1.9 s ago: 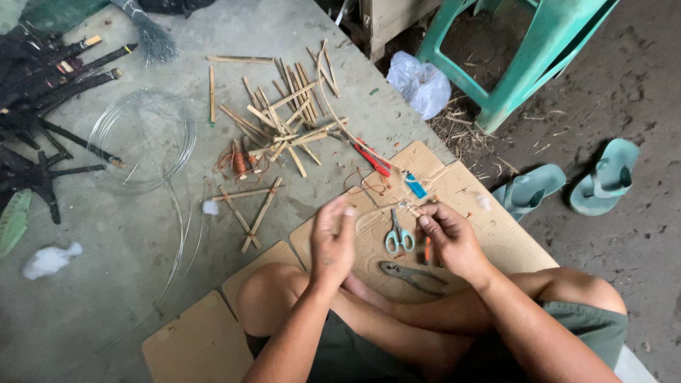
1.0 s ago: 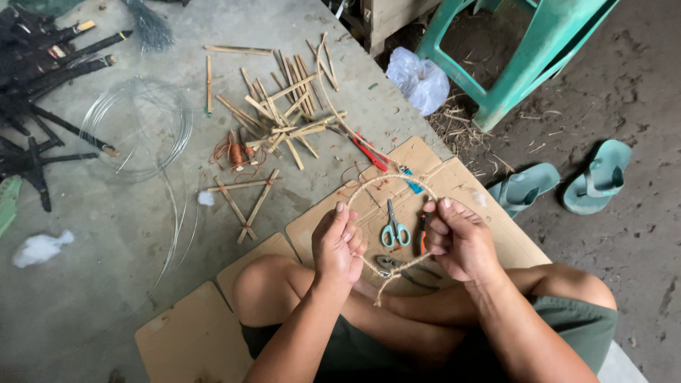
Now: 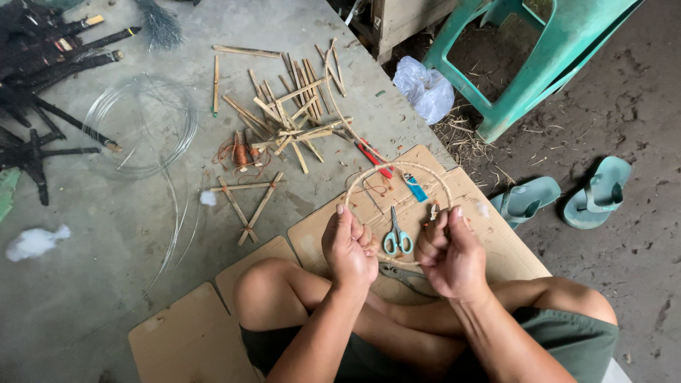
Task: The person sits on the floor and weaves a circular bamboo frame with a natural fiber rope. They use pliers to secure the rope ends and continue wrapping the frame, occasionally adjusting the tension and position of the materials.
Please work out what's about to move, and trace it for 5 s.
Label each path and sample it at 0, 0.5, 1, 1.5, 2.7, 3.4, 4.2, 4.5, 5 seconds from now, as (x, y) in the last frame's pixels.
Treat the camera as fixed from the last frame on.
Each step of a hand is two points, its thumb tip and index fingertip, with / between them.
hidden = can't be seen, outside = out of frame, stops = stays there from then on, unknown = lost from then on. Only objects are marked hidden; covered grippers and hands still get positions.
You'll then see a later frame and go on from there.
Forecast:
rope-wrapped wire hoop: (398, 213) (442, 221) (429, 219) (404, 231) (391, 240) (395, 221) (392, 226) (396, 249) (385, 252)
left hand: (338, 207)/(349, 229) (385, 237)/(404, 260) (393, 236)/(403, 259) (343, 211)/(371, 231) (338, 214)/(343, 240) (335, 221)/(354, 234) (337, 212)/(357, 230) (348, 214)/(353, 250) (345, 218)/(339, 242)
right hand: (458, 210)/(445, 228) (473, 173)/(468, 174) (450, 176)/(453, 150) (440, 202)/(435, 219) (447, 222)/(436, 236) (456, 221)/(438, 230) (449, 214)/(444, 239) (450, 216)/(446, 238) (436, 228)/(437, 248)

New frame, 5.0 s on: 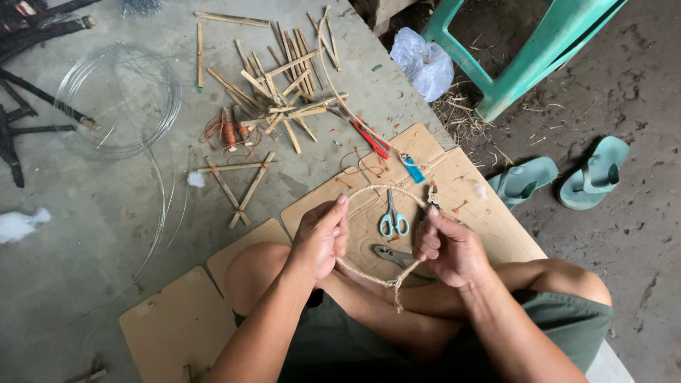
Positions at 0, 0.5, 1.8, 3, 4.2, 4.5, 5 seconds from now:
rope-wrapped wire hoop: (383, 234) (393, 228) (395, 214) (408, 233) (421, 223) (423, 226) (383, 188)
left hand: (341, 199)/(335, 224) (341, 207)/(346, 227) (346, 200)/(355, 217) (369, 213)/(369, 243) (377, 217)/(394, 239) (383, 218)/(394, 247) (330, 204)/(350, 238)
right hand: (435, 210)/(436, 230) (446, 200)/(445, 215) (445, 185)/(436, 202) (391, 195)/(388, 171) (429, 170)/(426, 147) (428, 171)/(427, 144) (410, 168)/(404, 168)

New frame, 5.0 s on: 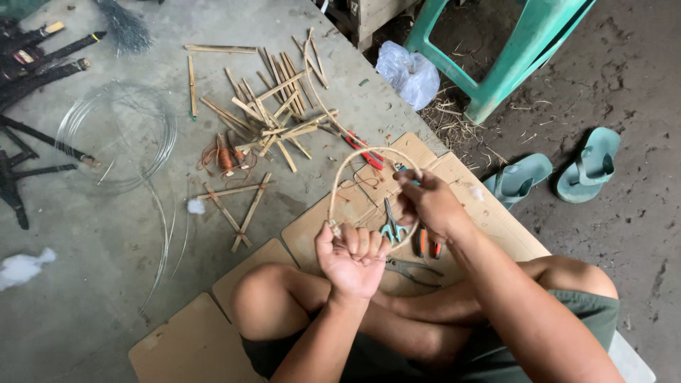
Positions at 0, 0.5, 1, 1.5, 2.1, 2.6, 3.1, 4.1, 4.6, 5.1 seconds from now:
rope-wrapped wire hoop: (376, 199) (417, 204) (416, 208) (404, 189) (409, 203) (385, 206) (389, 231) (388, 249) (433, 107) (384, 116)
left hand: (325, 220)/(347, 251) (375, 227)/(398, 255) (376, 242)/(401, 260) (354, 223)/(383, 230) (363, 228)/(386, 253) (329, 187)/(346, 191) (334, 198)/(358, 201) (329, 195)/(336, 209) (338, 204)/(342, 204) (336, 194)/(343, 195)
right hand: (402, 177)/(396, 177) (430, 160)/(422, 134) (425, 163)/(422, 134) (429, 152)/(429, 149) (426, 156)/(430, 147) (446, 177)/(419, 178) (437, 197)/(419, 202) (430, 245)/(422, 240) (470, 123)/(466, 123) (411, 126)/(409, 123)

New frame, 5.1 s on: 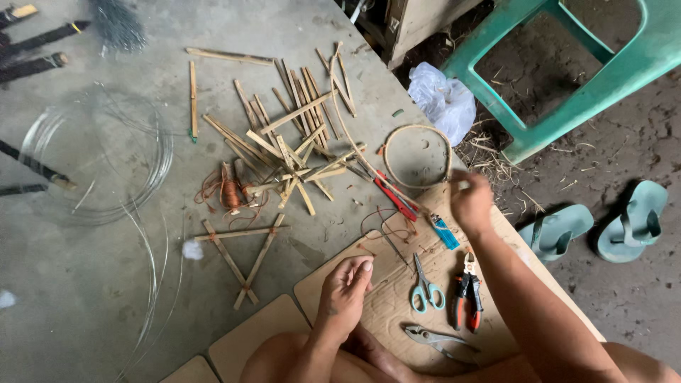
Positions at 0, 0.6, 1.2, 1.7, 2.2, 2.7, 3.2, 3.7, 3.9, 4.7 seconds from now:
rope-wrapped wire strand: (355, 147) (381, 135) (376, 358) (378, 332) (412, 382) outside outside outside outside outside
left hand: (369, 265)/(375, 263) (364, 263)/(369, 265) (212, 308)/(225, 274) (244, 324)/(209, 295) (228, 333)/(248, 309) (320, 342)/(339, 321) (382, 369)/(397, 353) outside outside outside
right hand: (451, 177)/(448, 171) (444, 203)/(441, 197) (521, 338)/(545, 331) (558, 308)/(534, 294) (616, 333)/(597, 330) (622, 361)/(593, 355) outside/(565, 379) outside outside outside

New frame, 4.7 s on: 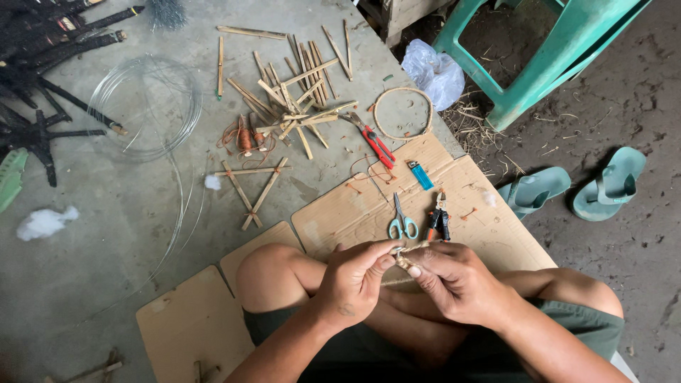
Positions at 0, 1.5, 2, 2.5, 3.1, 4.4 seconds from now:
rope-wrapped wire strand: (395, 280) (390, 282) (391, 278) (396, 279) (395, 283) (388, 259)
left hand: (391, 254)/(398, 239) (370, 241)/(376, 219) (383, 258)/(392, 240) (397, 264)/(390, 253) (395, 264)/(388, 252) (390, 239)/(381, 217)
right hand: (413, 272)/(401, 260) (405, 273)/(407, 271) (405, 273)/(407, 271) (403, 273)/(408, 269) (401, 276)/(403, 272) (392, 254)/(388, 239)

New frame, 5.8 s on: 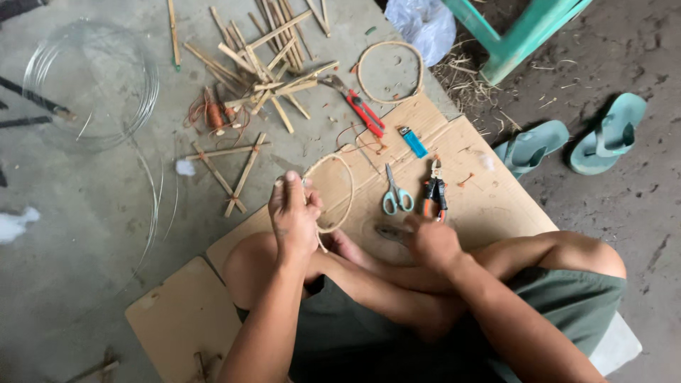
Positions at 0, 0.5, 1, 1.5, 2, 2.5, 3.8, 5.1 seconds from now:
rope-wrapped wire strand: (325, 194) (321, 179) (336, 186) (362, 201) (369, 196) (372, 197) (369, 191) (381, 183)
gray metal slip-joint pliers: (393, 232) (396, 237) (411, 207) (410, 170) (370, 223) (368, 222) (374, 222) (386, 198)
left hand: (288, 175)/(303, 187) (296, 169)/(307, 184) (305, 168)/(316, 182) (330, 177)/(337, 182) (336, 174)/(344, 188) (340, 176)/(347, 185) (343, 176)/(352, 188) (397, 204)/(369, 195)
right hand: (407, 236)/(414, 228) (416, 247)/(415, 238) (420, 227)/(402, 203) (416, 209)/(389, 153) (383, 248)/(362, 229) (378, 247)/(360, 228) (389, 248)/(367, 220) (383, 222)/(384, 231)

